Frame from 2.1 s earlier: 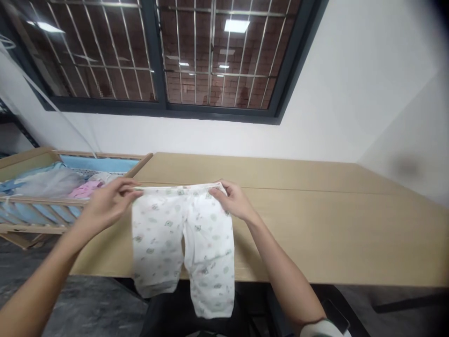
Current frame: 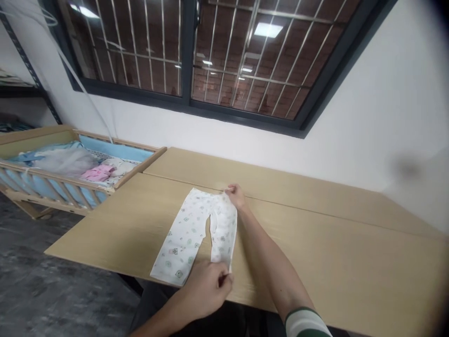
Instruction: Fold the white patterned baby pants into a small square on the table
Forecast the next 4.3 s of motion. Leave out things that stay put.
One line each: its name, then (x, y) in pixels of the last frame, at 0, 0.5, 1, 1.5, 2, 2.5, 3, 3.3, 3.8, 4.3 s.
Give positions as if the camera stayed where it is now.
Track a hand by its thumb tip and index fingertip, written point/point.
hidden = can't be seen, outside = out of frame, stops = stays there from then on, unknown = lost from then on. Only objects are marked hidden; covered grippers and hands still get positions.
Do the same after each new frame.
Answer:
white patterned baby pants: (200, 229) (184, 238) (181, 239) (182, 237) (190, 238) (196, 240) (200, 245) (199, 237) (199, 232) (197, 231)
left hand: (229, 274)/(223, 288) (165, 264)/(153, 285) (170, 289)/(171, 264) (171, 297)/(176, 269) (179, 297)/(187, 276) (167, 285)/(181, 282) (186, 275)/(186, 275) (192, 231)/(191, 231) (191, 216)/(190, 218) (190, 217)/(189, 216)
right hand: (226, 189)/(228, 187) (196, 185)/(195, 182) (152, 228)/(148, 212) (176, 216)/(174, 205) (194, 193)/(191, 184) (200, 285)/(197, 258) (214, 274)/(209, 272) (207, 224)/(207, 229) (209, 218)/(208, 221) (208, 218)/(208, 220)

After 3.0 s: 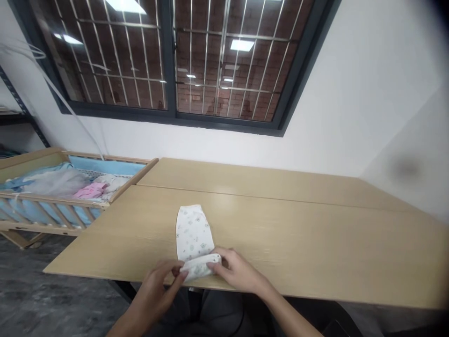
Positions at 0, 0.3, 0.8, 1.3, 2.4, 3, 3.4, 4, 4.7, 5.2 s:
white patterned baby pants: (195, 241) (194, 235) (195, 233) (194, 232) (192, 221) (194, 226) (202, 229) (202, 217) stops
left hand: (184, 270)/(184, 270) (187, 229)/(186, 231) (186, 219)/(186, 221) (186, 221)/(185, 219) (206, 263)/(195, 248) (186, 247)/(191, 243) (186, 244)/(192, 243) unknown
right hand: (209, 264)/(205, 264) (200, 222)/(202, 227) (203, 218)/(203, 221) (202, 219)/(202, 221) (176, 245)/(167, 235) (189, 212)/(187, 202) (205, 235)/(202, 215) (213, 215)/(213, 215) (205, 218)/(203, 210) (206, 216)/(206, 207)

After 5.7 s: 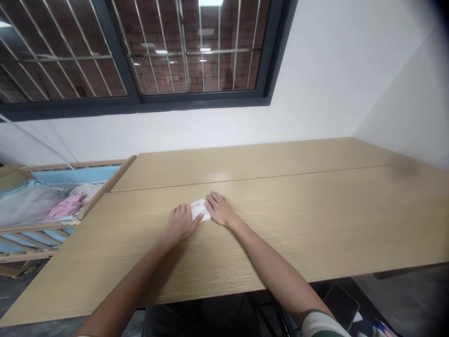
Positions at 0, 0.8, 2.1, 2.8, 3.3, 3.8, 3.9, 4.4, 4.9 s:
left hand: (201, 214)/(190, 211) (199, 211)/(194, 203) (198, 211)/(194, 202) (198, 212)/(194, 204) (200, 215)/(195, 201) (198, 211)/(195, 201) (197, 210)/(194, 201) (197, 211)/(195, 200) (194, 207)/(191, 201)

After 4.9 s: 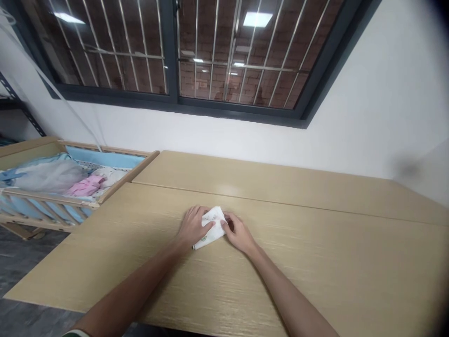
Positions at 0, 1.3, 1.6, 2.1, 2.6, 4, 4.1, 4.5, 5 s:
white patterned baby pants: (212, 227) (214, 229) (215, 229) (215, 230) (214, 229) (215, 227) (215, 227) (213, 280) outside
left hand: (212, 221)/(210, 214) (212, 222)/(213, 221) (211, 223)/(212, 221) (209, 222)/(212, 220) (209, 223)/(212, 223) (221, 242)/(223, 241) (220, 239)/(223, 238) (199, 258)/(192, 218) outside
right hand: (223, 220)/(219, 215) (223, 221)/(220, 216) (224, 221)/(222, 218) (226, 222)/(224, 220) (224, 218)/(226, 222) (221, 221)/(225, 231) (222, 222)/(223, 230) (221, 259)/(218, 270) outside

